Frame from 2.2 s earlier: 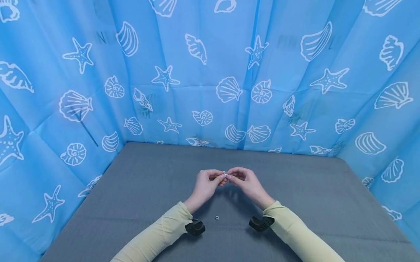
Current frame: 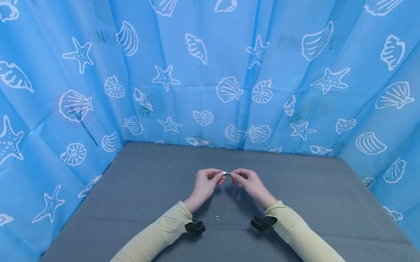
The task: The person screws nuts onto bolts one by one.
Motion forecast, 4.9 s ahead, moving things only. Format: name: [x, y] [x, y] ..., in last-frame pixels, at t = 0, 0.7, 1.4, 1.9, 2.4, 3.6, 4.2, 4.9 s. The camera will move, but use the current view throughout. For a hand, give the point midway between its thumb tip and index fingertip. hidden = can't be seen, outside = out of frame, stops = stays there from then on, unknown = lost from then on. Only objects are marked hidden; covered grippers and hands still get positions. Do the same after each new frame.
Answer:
left hand: [228, 173] [229, 174] [230, 175] [229, 176] [230, 175] [205, 194] [197, 210] [194, 218]
right hand: [234, 174] [237, 177] [237, 177] [237, 177] [237, 178] [222, 200] [221, 214] [221, 219]

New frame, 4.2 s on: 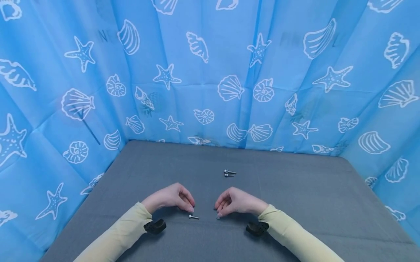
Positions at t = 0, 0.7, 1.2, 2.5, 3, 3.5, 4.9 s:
small silver bolt: [194, 217] [194, 215] [196, 213] [201, 203] [219, 185] [229, 179] [228, 177]
small silver hex nut: [219, 216] [218, 215] [217, 213] [219, 204] [229, 184] [233, 177] [232, 177]
left hand: [198, 208] [195, 216] [197, 214] [204, 203] [220, 185] [230, 179] [229, 177]
right hand: [222, 213] [221, 217] [221, 215] [225, 205] [234, 185] [238, 176] [237, 177]

